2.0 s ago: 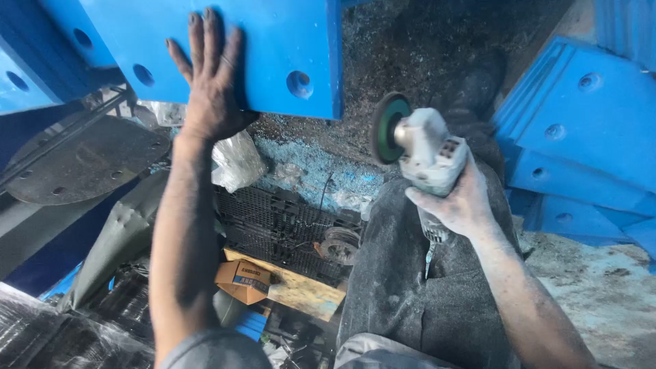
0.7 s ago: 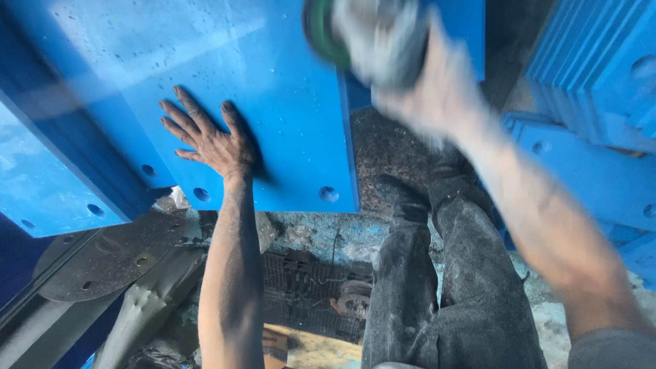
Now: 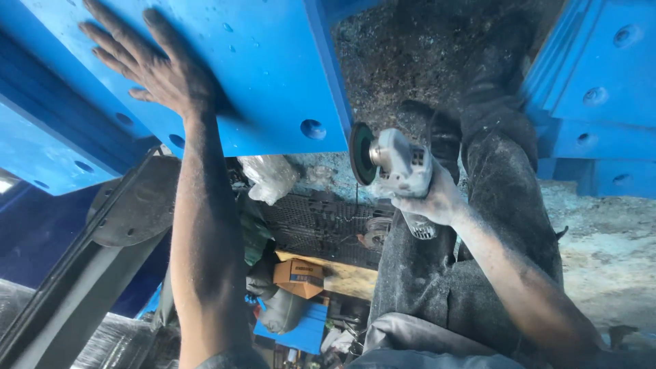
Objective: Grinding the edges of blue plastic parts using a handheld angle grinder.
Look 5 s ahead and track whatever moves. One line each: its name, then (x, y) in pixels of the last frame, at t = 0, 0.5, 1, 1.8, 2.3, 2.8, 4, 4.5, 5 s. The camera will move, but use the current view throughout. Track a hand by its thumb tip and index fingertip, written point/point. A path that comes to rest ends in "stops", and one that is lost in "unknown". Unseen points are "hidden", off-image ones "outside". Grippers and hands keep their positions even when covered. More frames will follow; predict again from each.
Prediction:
grey angle grinder with green disc: (402, 172) outside outside (428, 131) (412, 200) (476, 169) (402, 110) outside (397, 113)
blue plastic plate with corner holes: (210, 46) (210, 46) (210, 46) (210, 46) (210, 46) (173, 82) (206, 55) (183, 51) (183, 51)
left hand: (157, 34)/(97, 20) (160, 19)/(95, 7) (167, 17)/(100, 7) (162, 24)/(114, 19) (183, 24)/(145, 7) (273, 8)/outside (176, 38)/(150, 25) (157, 12)/outside (170, 18)/(109, 9)
right hand: (396, 206)/(408, 156) outside outside (413, 167)/(422, 115) (407, 227)/(414, 182) (457, 186)/(459, 158) (397, 153)/(430, 96) outside (424, 86)/(406, 86)

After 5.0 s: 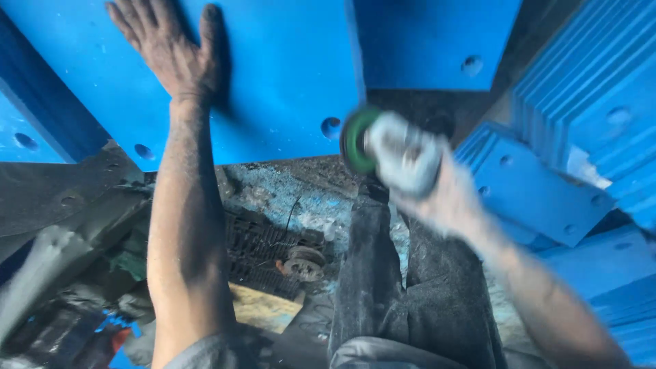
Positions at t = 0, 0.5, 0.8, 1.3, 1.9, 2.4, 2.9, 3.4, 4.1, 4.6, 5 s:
grey angle grinder with green disc: (403, 159) (429, 181) (416, 171) (425, 180) outside outside outside (419, 194) (454, 74) (446, 169) (442, 218)
left hand: (210, 10)/outside (157, 19)/outside (184, 27)/(136, 12) (179, 25)/(125, 6) outside outside outside (185, 11)/outside (222, 4)/outside (259, 21)/outside (235, 13)/outside
right hand: (435, 145)/(411, 140) (420, 213)/(424, 169) (409, 209)/(417, 163) (419, 207)/(420, 168) (377, 15)/outside outside outside (416, 223)/(417, 179) (446, 70)/(429, 45) unknown

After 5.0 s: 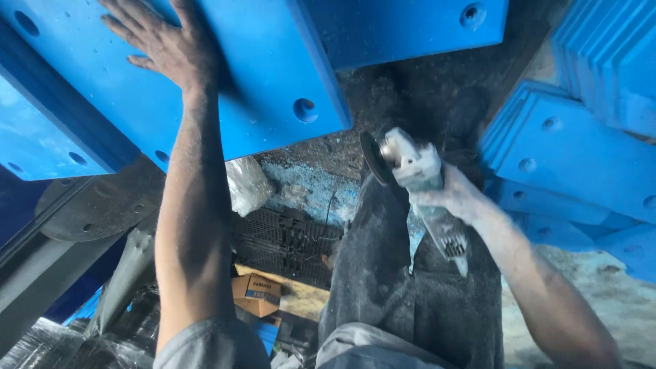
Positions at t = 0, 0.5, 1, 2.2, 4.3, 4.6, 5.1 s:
grey angle grinder with green disc: (420, 179) (510, 163) (522, 151) (532, 140) (568, 154) (543, 151) (491, 130)
blue plastic plate with corner holes: (190, 46) (176, 47) (202, 101) (242, 42) (150, 64) stops
left hand: (179, 4)/outside (315, 61)/(260, 7) (301, 159)/(271, 137) (154, 97)/(114, 111) outside (373, 31)/outside (263, 88)/(224, 69)
right hand: (418, 198)/(414, 161) (506, 170)/(493, 143) (523, 171)/(501, 148) (523, 159)/(516, 134) (568, 172)/(548, 166) (548, 163)/(526, 153) (496, 146)/(486, 135)

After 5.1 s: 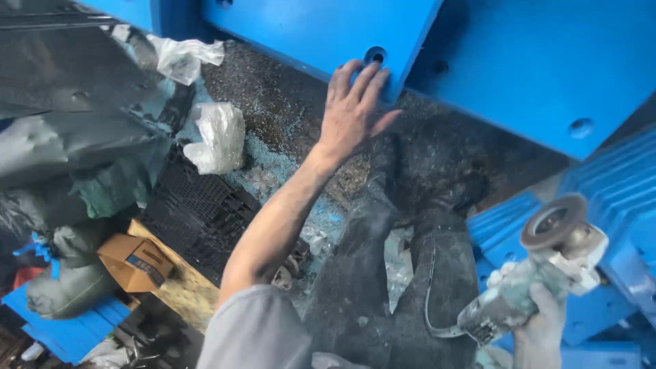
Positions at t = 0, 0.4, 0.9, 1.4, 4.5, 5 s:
grey angle grinder with green disc: (535, 277) (537, 291) (544, 290) (550, 289) (498, 129) (518, 77)
blue plastic plate with corner holes: (123, 10) outside outside (344, 41) outside outside
left hand: (393, 106)/(384, 67) outside (374, 25)/(336, 6) (461, 135)/(440, 123) unknown
right hand: (536, 294)/(525, 276) (537, 303)/(525, 280) (547, 303)/(531, 282) (545, 305)/(536, 276) (473, 143)/(488, 120) (490, 93)/(500, 74)

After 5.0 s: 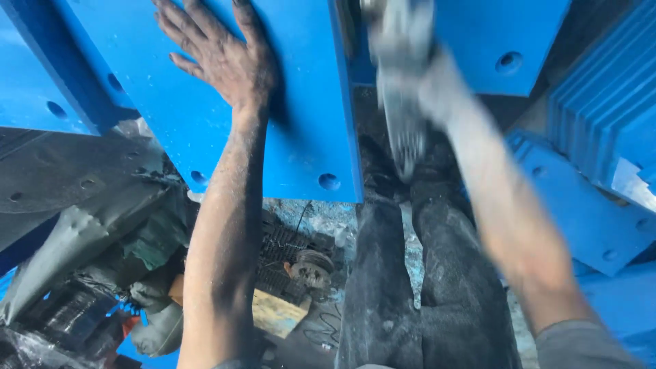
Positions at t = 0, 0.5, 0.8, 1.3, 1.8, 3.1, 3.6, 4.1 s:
grey angle grinder with green disc: (402, 62) (399, 26) (395, 8) outside (408, 129) (426, 218) (498, 237) (524, 246)
blue plastic plate with corner holes: (220, 67) (220, 67) (220, 67) (220, 67) (220, 67) (220, 67) (251, 74) (285, 81)
left hand: (236, 4)/outside (236, 6)/outside (234, 5)/outside (234, 4)/outside (244, 11)/outside (294, 27)/(243, 8) unknown
right hand: (382, 91)/(387, 62) (376, 57)/(385, 19) (373, 20)/outside outside (389, 148)/(396, 111) (409, 247)/(437, 203) (471, 258)/(505, 224) (499, 252)/(523, 232)

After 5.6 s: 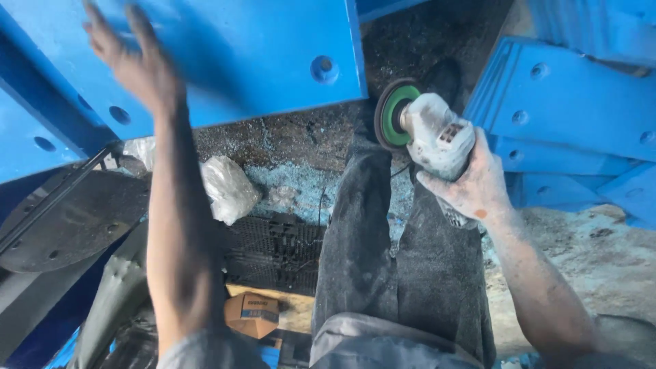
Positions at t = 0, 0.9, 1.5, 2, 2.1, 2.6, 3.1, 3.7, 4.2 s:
grey angle grinder with green disc: (439, 141) outside (418, 155) (379, 71) outside outside outside outside (396, 98)
blue plastic plate with corner holes: (205, 36) outside stops
left hand: (150, 20)/(97, 6) outside outside/(74, 1) outside outside outside outside outside outside
right hand: (419, 180)/(453, 129) outside (406, 198)/(422, 145) (370, 107)/(373, 56) (351, 45)/outside outside outside outside (384, 128)/(385, 88)

